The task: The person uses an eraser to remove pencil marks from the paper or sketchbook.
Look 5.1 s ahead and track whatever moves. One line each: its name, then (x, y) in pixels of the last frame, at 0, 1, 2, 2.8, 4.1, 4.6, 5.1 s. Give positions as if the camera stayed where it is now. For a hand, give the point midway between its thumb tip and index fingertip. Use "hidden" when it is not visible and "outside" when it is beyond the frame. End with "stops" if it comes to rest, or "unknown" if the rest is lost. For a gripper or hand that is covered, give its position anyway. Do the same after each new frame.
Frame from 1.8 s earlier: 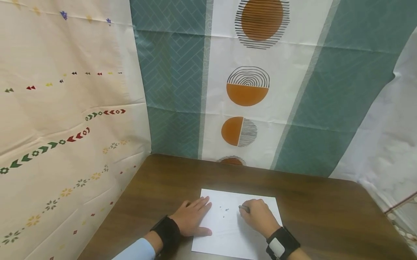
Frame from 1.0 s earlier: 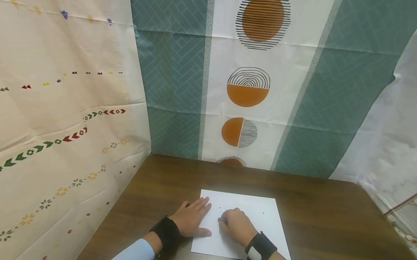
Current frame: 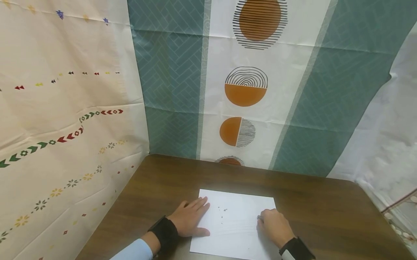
small dark eraser: (259, 218) (221, 214) (253, 217) (233, 210) (250, 217) (261, 218) (240, 211)
right hand: (258, 221) (218, 217) (250, 221) (229, 213) (249, 221) (258, 222) (236, 215)

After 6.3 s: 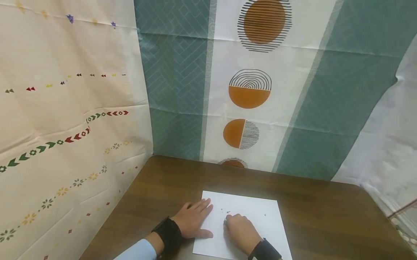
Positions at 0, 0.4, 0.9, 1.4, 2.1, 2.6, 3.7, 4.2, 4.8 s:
small dark eraser: (226, 222) (253, 223) (260, 222) (233, 219) (222, 225) (247, 224) (231, 220) (231, 222) (266, 222)
right hand: (225, 227) (252, 226) (258, 226) (229, 224) (220, 229) (245, 229) (225, 223) (228, 225) (262, 226)

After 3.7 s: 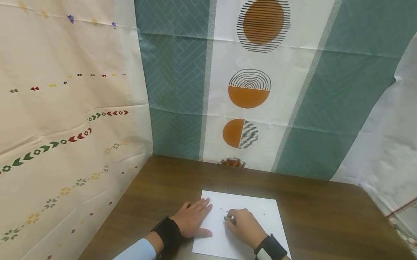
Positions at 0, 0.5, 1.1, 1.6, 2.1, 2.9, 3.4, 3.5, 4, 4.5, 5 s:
small dark eraser: (230, 220) (231, 221) (265, 222) (250, 220) (221, 219) (252, 221) (265, 223) (263, 222) (231, 222) (223, 226) (256, 225)
right hand: (224, 222) (227, 224) (261, 225) (247, 223) (218, 222) (250, 224) (263, 227) (259, 225) (227, 225) (221, 229) (254, 228)

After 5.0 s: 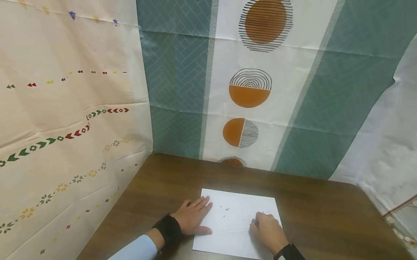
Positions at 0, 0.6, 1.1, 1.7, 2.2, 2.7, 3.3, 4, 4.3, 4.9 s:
small dark eraser: (255, 223) (255, 217) (232, 217) (220, 224) (227, 223) (247, 222) (266, 222) (261, 222) (247, 218) (222, 228)
right hand: (254, 226) (252, 220) (228, 220) (217, 227) (223, 227) (244, 225) (263, 226) (254, 224) (243, 222) (219, 230)

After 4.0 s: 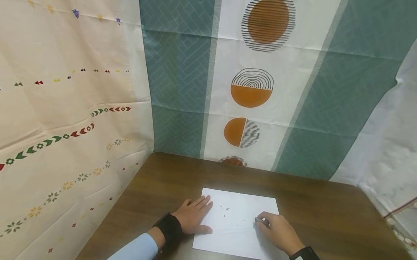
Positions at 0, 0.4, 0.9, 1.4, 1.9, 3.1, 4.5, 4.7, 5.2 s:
small dark eraser: (261, 221) (248, 218) (223, 227) (216, 229) (222, 228) (228, 225) (220, 223) (229, 224) (221, 225)
right hand: (255, 223) (243, 221) (220, 229) (212, 230) (220, 231) (224, 229) (217, 225) (222, 226) (216, 227)

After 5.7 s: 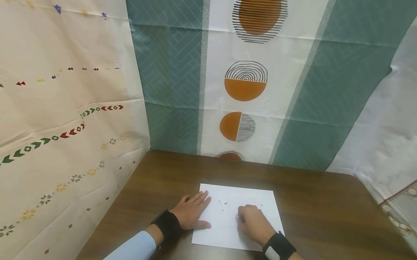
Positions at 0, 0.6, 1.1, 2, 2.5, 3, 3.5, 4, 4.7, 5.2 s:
small dark eraser: (242, 218) (247, 216) (217, 220) (261, 217) (227, 222) (213, 225) (216, 225) (232, 223) (263, 222) (269, 222)
right hand: (238, 221) (242, 219) (213, 223) (259, 221) (221, 226) (211, 230) (215, 230) (228, 228) (259, 227) (264, 226)

